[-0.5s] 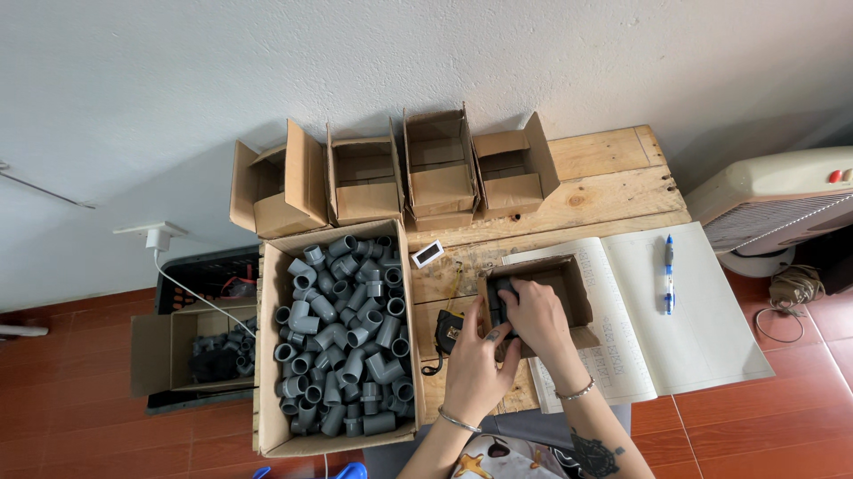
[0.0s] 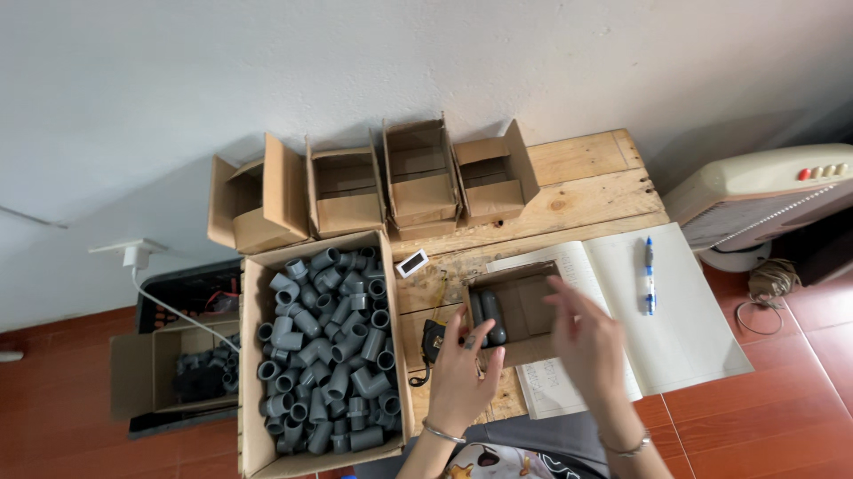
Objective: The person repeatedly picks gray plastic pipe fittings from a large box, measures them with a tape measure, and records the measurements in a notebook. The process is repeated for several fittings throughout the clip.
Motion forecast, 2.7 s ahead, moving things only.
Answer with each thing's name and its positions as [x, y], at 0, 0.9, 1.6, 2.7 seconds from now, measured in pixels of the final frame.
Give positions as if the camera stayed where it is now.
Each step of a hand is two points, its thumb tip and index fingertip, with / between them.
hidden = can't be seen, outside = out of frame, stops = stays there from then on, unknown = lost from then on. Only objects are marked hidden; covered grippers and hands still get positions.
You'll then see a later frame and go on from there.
blue and white pen: [649, 275] [699, 264] [680, 259] [655, 284]
right hand: [555, 306]/[546, 281] [686, 248]/[696, 235] [652, 254]/[650, 257] [682, 278]/[656, 258]

